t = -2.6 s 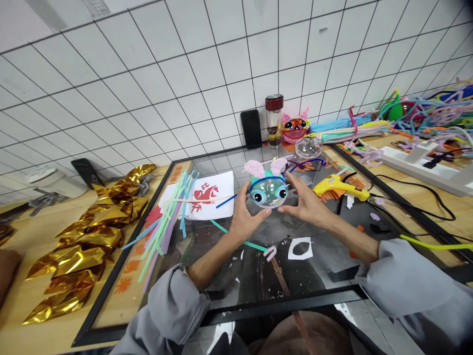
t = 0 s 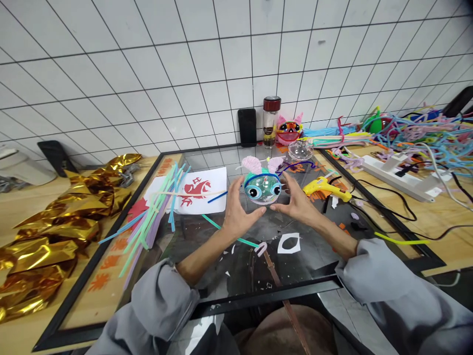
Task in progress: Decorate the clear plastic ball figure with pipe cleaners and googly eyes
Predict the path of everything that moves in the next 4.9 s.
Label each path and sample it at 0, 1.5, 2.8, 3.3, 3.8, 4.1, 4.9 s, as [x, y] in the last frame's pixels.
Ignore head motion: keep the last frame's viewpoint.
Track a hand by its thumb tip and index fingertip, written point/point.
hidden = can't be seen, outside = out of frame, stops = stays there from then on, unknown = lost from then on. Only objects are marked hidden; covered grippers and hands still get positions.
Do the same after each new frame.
bunch of pastel pipe cleaners: [157, 209] [173, 205] stops
yellow hot glue gun: [325, 187] [325, 187] [322, 177] [327, 179] stops
left hand: [263, 208]/[244, 177] [190, 223]/[196, 217] [229, 201]/[228, 189] [239, 205]/[232, 186] [250, 207]/[236, 183] [259, 208]/[240, 179] [261, 201]/[248, 179]
right hand: [268, 206]/[280, 170] [266, 229]/[254, 227] [331, 184]/[330, 180] [300, 188]/[293, 181] [284, 199]/[285, 184] [277, 203]/[281, 180] [268, 202]/[274, 186]

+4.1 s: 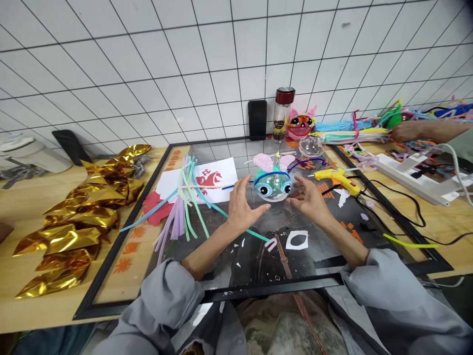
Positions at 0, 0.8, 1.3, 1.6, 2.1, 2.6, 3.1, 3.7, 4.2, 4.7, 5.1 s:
left hand: [269, 205]/[250, 176] [271, 198]/[258, 176] [268, 195]/[258, 176] [266, 194]/[258, 176] [266, 194]/[258, 177] [264, 198]/[256, 177] stops

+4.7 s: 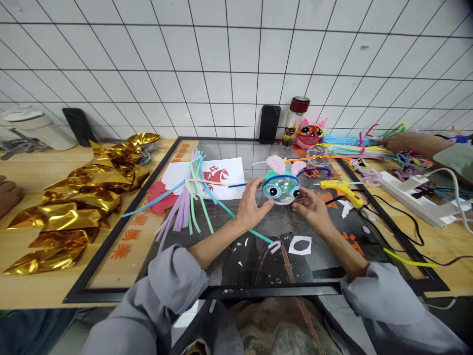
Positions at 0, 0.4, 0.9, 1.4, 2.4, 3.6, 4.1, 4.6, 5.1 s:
red pipe cleaner: hidden hidden hidden [402, 94] hidden [321, 123] [267, 226] [252, 272] [235, 289]
left hand: [271, 201]/[265, 180] [271, 201]/[265, 180] [272, 202]/[265, 180] [273, 198]/[266, 180] [273, 203]/[265, 180] [267, 203]/[265, 181] [261, 198]/[256, 193] [285, 224]/[279, 226] [273, 204]/[264, 216]
right hand: [291, 204]/[294, 189] [292, 202]/[297, 186] [292, 201]/[296, 186] [289, 200]/[293, 188] [293, 202]/[297, 188] [325, 150]/[319, 154] [302, 207]/[300, 206] [283, 224]/[282, 228] [270, 225]/[274, 226]

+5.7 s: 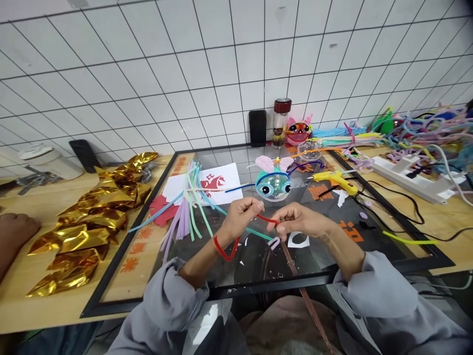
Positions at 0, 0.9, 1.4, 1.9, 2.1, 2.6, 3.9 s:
red pipe cleaner: [231, 256] [218, 246] [224, 237] [223, 249] [224, 252] [225, 250] [234, 256]
small pale pink U-shaped pipe cleaner piece: [274, 243] [274, 243] [272, 246] [275, 214] [273, 211] [270, 207] [273, 210]
left hand: [265, 203]/[262, 214] [266, 215]/[252, 219] [258, 219]/[257, 218] [274, 215]/[274, 215] [273, 214]/[272, 216] [272, 211]/[268, 217] [275, 214]/[271, 219]
right hand: [277, 232]/[270, 231] [277, 232]/[276, 233] [274, 244]/[273, 247] [272, 216]/[275, 214] [272, 214]/[273, 205] [264, 209]/[273, 209] [272, 208]/[275, 211]

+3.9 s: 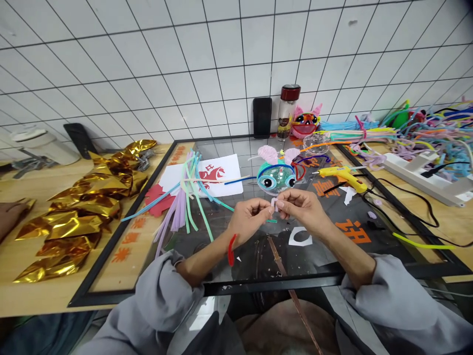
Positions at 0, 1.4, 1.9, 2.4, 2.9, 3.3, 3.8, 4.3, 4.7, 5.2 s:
red pipe cleaner: [231, 251] [229, 242] [221, 232] [219, 230] [221, 229] stops
small pale pink U-shaped pipe cleaner piece: [275, 204] [283, 181] [280, 182] stops
left hand: [277, 208]/[272, 214] [275, 189]/[255, 161] [284, 195]/[257, 159] [283, 194]/[256, 158] [285, 192]/[257, 158] [285, 191]/[258, 158] stops
right hand: [274, 202]/[277, 205] [286, 177]/[286, 180] [284, 179]/[283, 182] [283, 181]/[283, 184] [284, 181]/[286, 185] [283, 181]/[286, 186] [284, 180]/[287, 186] [283, 180]/[285, 186] [283, 180]/[285, 180] [286, 178]/[296, 161]

